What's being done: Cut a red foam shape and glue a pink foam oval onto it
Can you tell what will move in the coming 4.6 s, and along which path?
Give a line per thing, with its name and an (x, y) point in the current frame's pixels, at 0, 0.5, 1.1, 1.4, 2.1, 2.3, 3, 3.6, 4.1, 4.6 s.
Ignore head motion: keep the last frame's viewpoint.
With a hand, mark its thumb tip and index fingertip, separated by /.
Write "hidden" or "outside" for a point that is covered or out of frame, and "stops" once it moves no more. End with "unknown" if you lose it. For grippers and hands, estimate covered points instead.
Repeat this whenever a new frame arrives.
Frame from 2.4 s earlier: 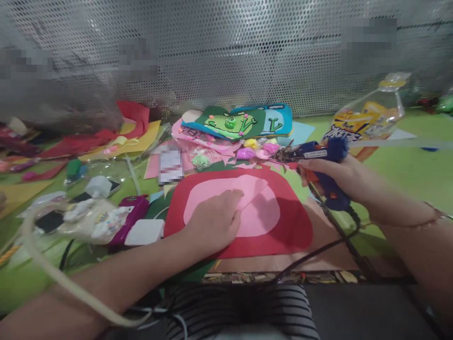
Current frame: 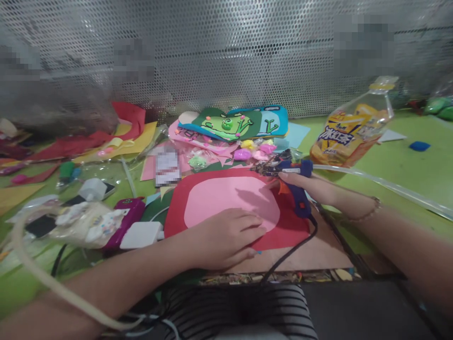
blue hot glue gun: (292, 177) (290, 178) (292, 177) (292, 178) (302, 171) (318, 161) (318, 179) (308, 182) (299, 190) hidden
left hand: (256, 253)/(268, 234) (256, 254)/(269, 235) (251, 235)/(264, 229) (248, 227)/(256, 216) (237, 214)/(249, 203) (234, 216)/(253, 203) (229, 213)/(246, 197) stops
right hand: (278, 175)/(273, 186) (276, 179)/(269, 188) (277, 181)/(269, 188) (278, 181)/(272, 190) (283, 172)/(281, 182) (297, 165)/(300, 179) (307, 189)/(312, 194) (284, 196)/(275, 196) (285, 207)/(269, 204) unknown

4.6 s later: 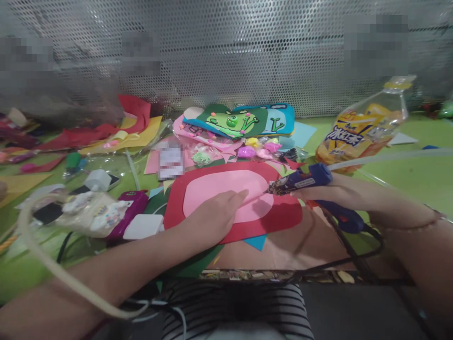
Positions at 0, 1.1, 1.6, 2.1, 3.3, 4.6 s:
blue hot glue gun: hidden (313, 184) (319, 173) (327, 160) (306, 168) (312, 164)
red rounded foam sheet: (231, 204) (231, 204) (231, 204) (231, 204) (237, 199) (236, 196)
left hand: (231, 209)/(249, 194) (232, 210)/(248, 194) (232, 210)/(248, 195) (239, 208)/(242, 203) (267, 250)/(270, 208) (273, 213)/(266, 196)

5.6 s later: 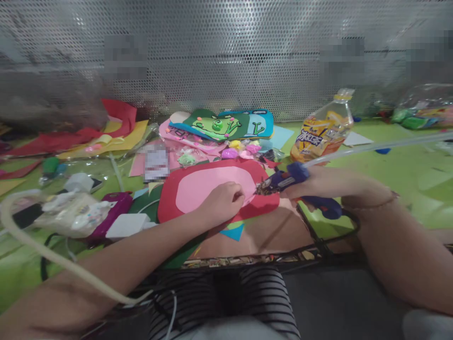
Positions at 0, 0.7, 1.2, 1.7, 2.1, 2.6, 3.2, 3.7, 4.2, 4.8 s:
blue hot glue gun: (290, 178) (281, 183) (286, 179) (289, 162) (288, 158) (276, 168) (279, 159) (277, 154) (285, 154) (286, 157)
left hand: (240, 197)/(240, 203) (241, 198)/(242, 203) (240, 199)/(242, 203) (249, 206)/(250, 209) (257, 215)/(258, 188) (257, 215)/(257, 185) (253, 213)/(252, 185) (250, 210)/(242, 193) (257, 194)/(254, 181) (255, 193)/(252, 178)
right hand: (286, 196)/(296, 197) (277, 199)/(285, 201) (275, 196)/(284, 199) (272, 171)/(281, 178) (273, 162)/(274, 172) (258, 169)/(261, 178) (264, 157)/(267, 163) (263, 160)/(269, 158) (268, 160)/(275, 166) (274, 166)/(284, 170)

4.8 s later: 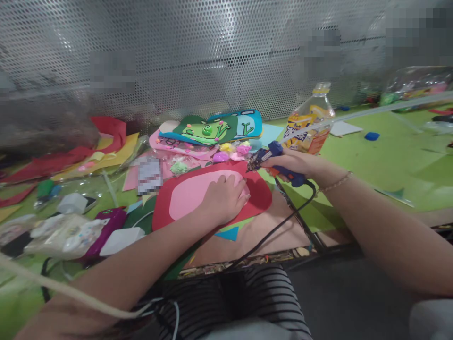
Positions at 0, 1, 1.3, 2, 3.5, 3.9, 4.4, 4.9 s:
left hand: (248, 195)/(245, 180) (246, 194)/(243, 182) (241, 194)/(242, 183) (238, 195)/(241, 184) (246, 194)/(242, 183) (254, 195)/(242, 179) (223, 227)/(220, 193) (223, 215)/(220, 192)
right hand: (263, 165)/(273, 169) (260, 175)/(271, 175) (263, 179)/(275, 178) unknown

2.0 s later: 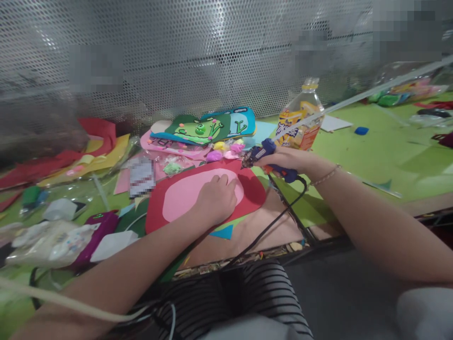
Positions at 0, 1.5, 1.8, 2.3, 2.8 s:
left hand: (232, 193)/(235, 182) (240, 192)/(236, 181) (248, 193)/(237, 178) (218, 226)/(215, 193) (217, 215)/(214, 192)

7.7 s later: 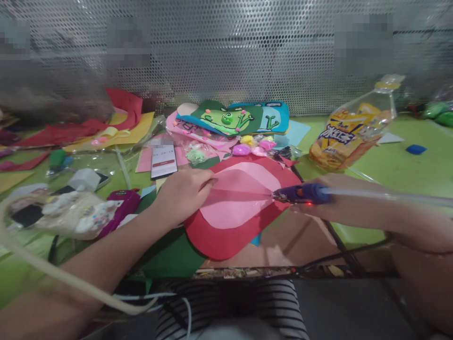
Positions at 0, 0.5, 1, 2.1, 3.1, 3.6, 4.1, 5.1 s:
blue hot glue gun: (306, 195) (313, 178) (320, 158) (302, 157) (305, 158) (337, 155) (357, 143) (318, 177)
red rounded foam sheet: (239, 203) (239, 203) (239, 203) (236, 204) (230, 206) (238, 207) (256, 188) (236, 194)
pink foam oval: (239, 195) (240, 195) (241, 197) (238, 196) (232, 198) (240, 199) (257, 186) (238, 188)
left hand: (214, 179)/(213, 186) (215, 180)/(214, 183) (228, 199)/(208, 216) (272, 238)/(270, 200) (255, 228)/(252, 202) (258, 230)/(260, 206) (261, 253)/(255, 206) (227, 193)/(223, 197)

